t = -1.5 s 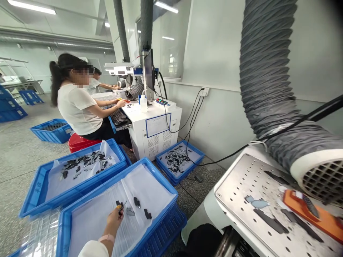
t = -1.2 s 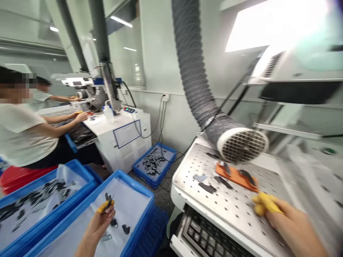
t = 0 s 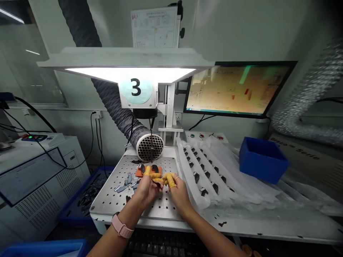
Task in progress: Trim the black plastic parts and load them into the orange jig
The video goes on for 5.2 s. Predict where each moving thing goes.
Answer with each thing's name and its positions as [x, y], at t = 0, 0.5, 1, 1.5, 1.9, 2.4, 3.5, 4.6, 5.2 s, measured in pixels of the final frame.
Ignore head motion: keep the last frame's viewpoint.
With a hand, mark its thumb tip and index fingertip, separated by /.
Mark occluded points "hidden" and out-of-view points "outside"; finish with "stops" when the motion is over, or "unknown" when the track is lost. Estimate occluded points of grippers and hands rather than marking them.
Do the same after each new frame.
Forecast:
curved black plastic part: [143, 168] [143, 168] [143, 168] [143, 168] [143, 168] [143, 168] hidden [157, 183] [137, 162]
left hand: [150, 166]/[162, 174] [155, 178]/[155, 180] [140, 183]/[139, 186] [167, 188]/[161, 193] [163, 185]/[161, 191] [163, 185]/[161, 191] [143, 167]/[143, 166] [159, 188]/[158, 185] [137, 170]/[136, 157]
right hand: [168, 178]/[163, 179] [167, 181]/[164, 181] [170, 186]/[166, 182] [169, 183]/[167, 184] [165, 179]/[165, 185] [163, 179]/[165, 187] [165, 180]/[167, 185] [161, 183]/[160, 188] [159, 191]/[158, 182]

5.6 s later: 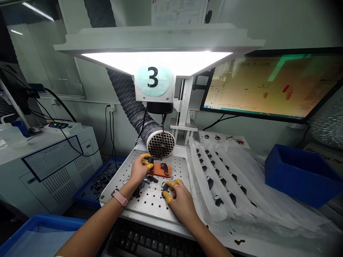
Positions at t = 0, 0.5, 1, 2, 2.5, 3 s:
left hand: [152, 165]/[151, 156] [152, 165]/[148, 159] [149, 168]/[150, 168] stops
right hand: [168, 193]/[166, 183] [167, 192]/[166, 184] [167, 193]/[166, 185] [170, 190]/[172, 186] [170, 189]/[172, 182] [170, 186]/[167, 185]

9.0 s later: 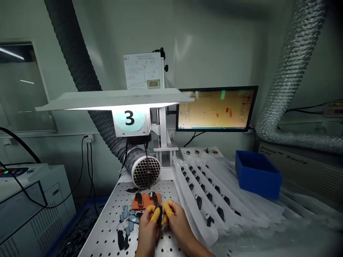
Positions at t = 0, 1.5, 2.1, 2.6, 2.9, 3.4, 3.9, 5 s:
left hand: [161, 209]/[159, 210] [162, 210]/[161, 222] [166, 216]/[165, 220] [166, 216]/[165, 221] [164, 216]/[165, 220] [165, 219]/[165, 222] [165, 217]/[165, 221] [162, 216]/[161, 216]
right hand: [164, 205]/[166, 210] [165, 207]/[165, 213] [164, 206]/[165, 214] [163, 207]/[165, 215] [165, 204]/[167, 214] [162, 207]/[164, 214] [163, 210]/[164, 215] [159, 215]/[161, 219]

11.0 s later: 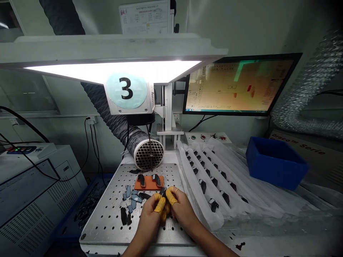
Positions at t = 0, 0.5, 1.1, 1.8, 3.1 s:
handful of black plastic parts: [163, 193] [163, 193] [164, 198] [164, 194] [153, 196]
left hand: [167, 201]/[165, 205] [168, 201]/[165, 206] [163, 197]/[164, 207] [166, 201]/[166, 206] [157, 193]/[158, 196]
right hand: [168, 195]/[168, 200] [167, 194]/[168, 200] [168, 197]/[168, 200] [166, 194]/[168, 200] [163, 185]/[161, 181]

